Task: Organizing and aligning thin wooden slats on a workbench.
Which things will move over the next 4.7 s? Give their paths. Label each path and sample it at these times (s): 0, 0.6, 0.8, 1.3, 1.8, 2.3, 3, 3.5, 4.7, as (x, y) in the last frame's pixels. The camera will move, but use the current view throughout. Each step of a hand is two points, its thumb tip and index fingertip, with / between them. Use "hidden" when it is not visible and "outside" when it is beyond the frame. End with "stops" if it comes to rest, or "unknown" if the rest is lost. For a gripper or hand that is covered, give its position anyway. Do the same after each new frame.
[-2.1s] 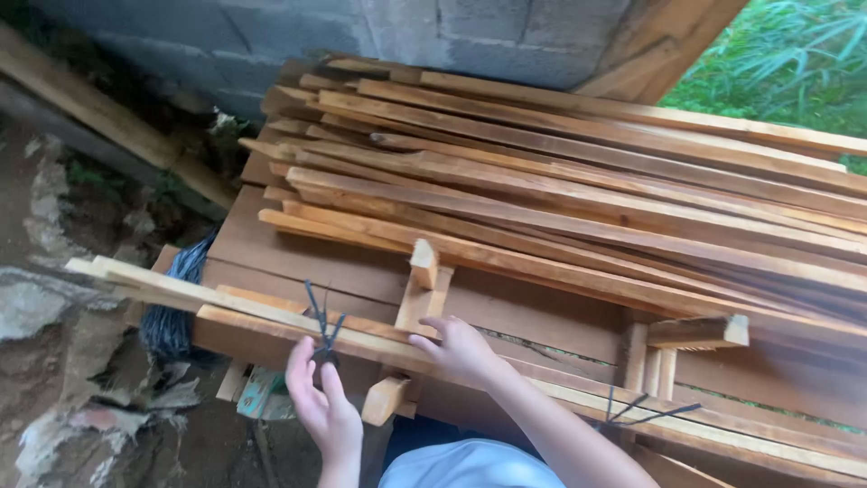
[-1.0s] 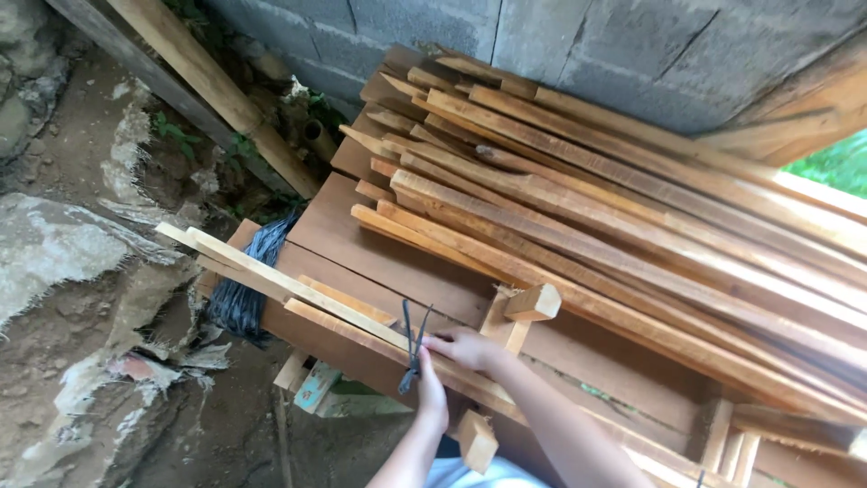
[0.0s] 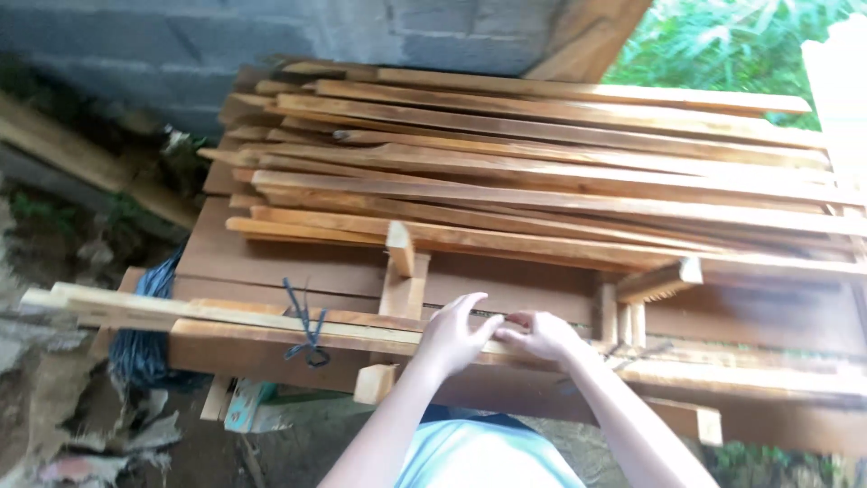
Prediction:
tied bundle of wooden slats: (458, 346) (461, 354) (463, 351) (468, 351) (471, 343) (459, 312) (463, 305) (474, 310) (432, 309)
left hand: (497, 321)/(484, 298) (521, 349)/(475, 342) (515, 348)/(479, 344) (495, 353)/(471, 345) (497, 361)/(473, 337) (472, 344)/(470, 286) (520, 344)/(509, 278) (544, 348)/(553, 289) (395, 299)/(417, 320)
right hand: (500, 334)/(510, 322) (519, 332)/(531, 341) (516, 338)/(530, 339) (523, 356)/(523, 340) (532, 366)/(530, 332) (515, 347)/(524, 292) (568, 349)/(555, 357) (622, 314)/(587, 320) (444, 290)/(459, 293)

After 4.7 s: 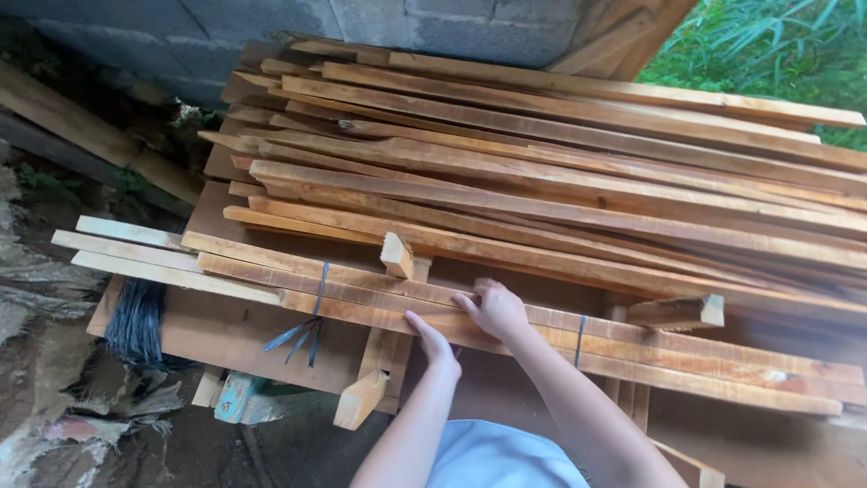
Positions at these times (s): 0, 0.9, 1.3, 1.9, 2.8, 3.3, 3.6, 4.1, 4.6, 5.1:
tied bundle of wooden slats: (444, 317) (436, 315) (448, 320) (461, 348) (456, 351) (454, 350) (449, 352) (459, 354) (462, 356) (447, 350)
left hand: (406, 305)/(427, 325) (401, 301)/(420, 318) (451, 371)/(449, 367) (519, 397)/(509, 333) (508, 385)/(505, 347) (506, 380)/(510, 339) (503, 379)/(507, 336) (503, 384)/(511, 337) (508, 387)/(514, 344) (505, 388)/(508, 340)
right hand: (459, 300)/(474, 303) (498, 301)/(519, 314) (504, 317)/(535, 314) (508, 372)/(543, 335) (543, 399)/(553, 361) (529, 390)/(549, 344) (529, 390)/(548, 342) (538, 394)/(551, 347) (538, 398)/(552, 347) (521, 392)/(546, 349)

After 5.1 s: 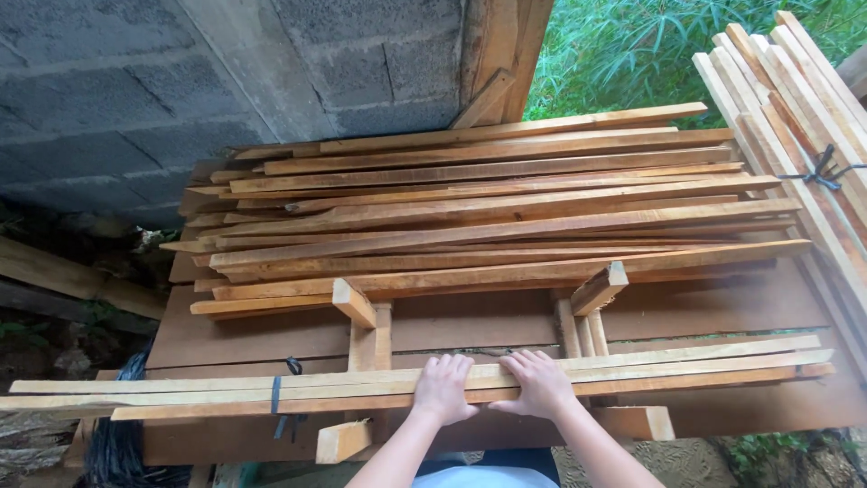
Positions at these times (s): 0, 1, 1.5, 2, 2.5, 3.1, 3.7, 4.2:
tied bundle of wooden slats: (413, 388) (394, 397) (391, 396) (406, 390) (419, 389) (417, 390) (420, 362) (420, 358)
left hand: (476, 409)/(467, 363) (255, 404)/(294, 397) (263, 399)/(300, 398) (362, 370)/(355, 350) (417, 402)/(402, 381) (438, 386)/(427, 385) (430, 392)/(419, 333) (428, 391)/(420, 324)
right hand: (490, 408)/(502, 361) (287, 400)/(328, 382) (302, 382)/(309, 374) (459, 385)/(478, 361) (472, 376)/(499, 372) (479, 378)/(496, 373) (478, 385)/(491, 325) (486, 392)/(487, 321)

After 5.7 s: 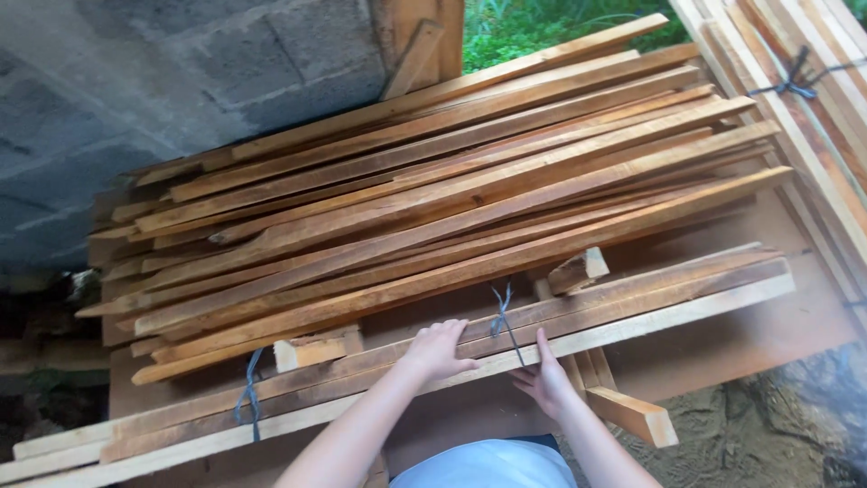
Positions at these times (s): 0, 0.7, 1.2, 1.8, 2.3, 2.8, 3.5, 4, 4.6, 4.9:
tied bundle of wooden slats: (406, 369) (348, 404) (365, 398) (354, 399) (369, 389) (380, 387) (377, 395) (395, 435) (517, 468) outside
left hand: (477, 368)/(463, 321) (208, 467)/(230, 472) (231, 456)/(264, 432) (232, 445)/(265, 427) outside (360, 425)/(388, 419) (340, 419)/(369, 410) (343, 471)/(373, 446) outside/(495, 457) outside/(675, 463)
right hand: (542, 333)/(525, 341) (283, 423)/(288, 416) (237, 424)/(277, 405) (257, 436)/(251, 415) (423, 357)/(431, 333) (422, 361)/(449, 344) (443, 371)/(466, 339) (481, 411)/(518, 370) (673, 484)/(697, 428) outside

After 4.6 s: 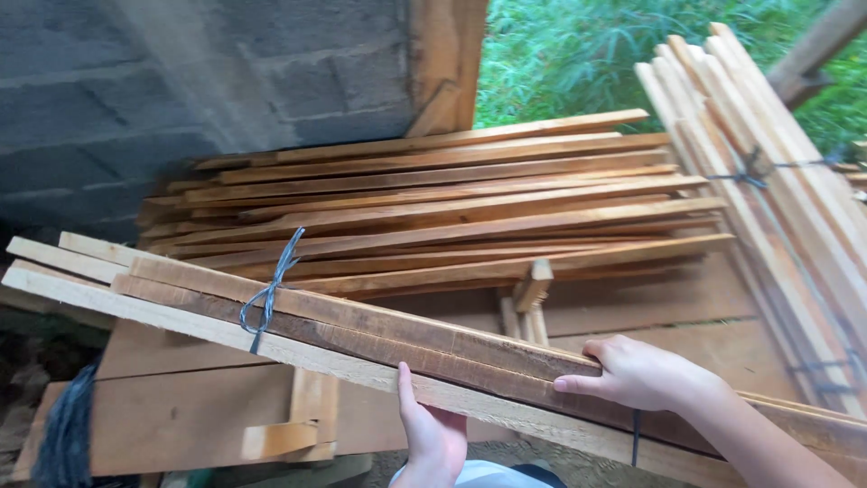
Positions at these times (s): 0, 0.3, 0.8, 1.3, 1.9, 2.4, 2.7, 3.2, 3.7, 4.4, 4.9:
tied bundle of wooden slats: (440, 363) (589, 405) (774, 414) (824, 317) (811, 268) (783, 278) (785, 270) (787, 263) (791, 259) (800, 266) (789, 266)
left hand: (399, 372)/(427, 359) (547, 392)/(563, 379) (750, 403)/(728, 400) (810, 298)/(773, 315) (773, 240)/(745, 262) (756, 263)/(730, 279) (745, 263)/(727, 275) (779, 313)/(765, 334) (774, 317)/(743, 335) (792, 314)/(740, 316) (771, 315)/(744, 329)
right hand: (556, 388)/(593, 369) (717, 456)/(747, 449) outside outside/(859, 467) (848, 351)/(836, 383) (804, 360)/(802, 372) (767, 391)/(837, 376) (767, 412)/(827, 385) (778, 399)/(853, 379) (787, 403)/(838, 372) outside

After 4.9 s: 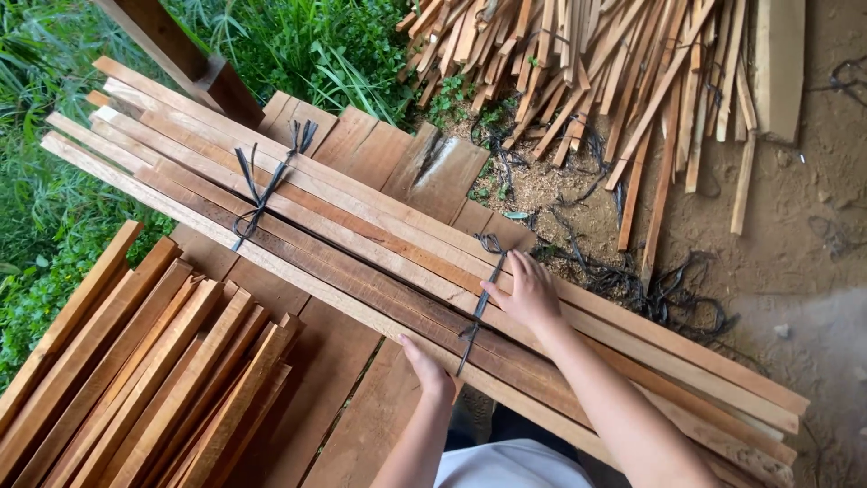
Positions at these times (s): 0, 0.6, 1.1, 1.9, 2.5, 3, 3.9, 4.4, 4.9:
tied bundle of wooden slats: (366, 296) (363, 287) (331, 284) (327, 254) (365, 265) stops
left hand: (400, 338)/(415, 331) (411, 343)/(414, 339) (291, 271)/(304, 270) (306, 241)/(306, 246) (361, 246)/(309, 234) (464, 335)/(445, 305) outside outside outside
right hand: (484, 283)/(512, 250) (479, 264)/(522, 256) (361, 187)/(382, 199) (352, 171)/(365, 180) (426, 317)/(435, 276) (468, 338)/(455, 305) (301, 449)/(293, 410) outside outside

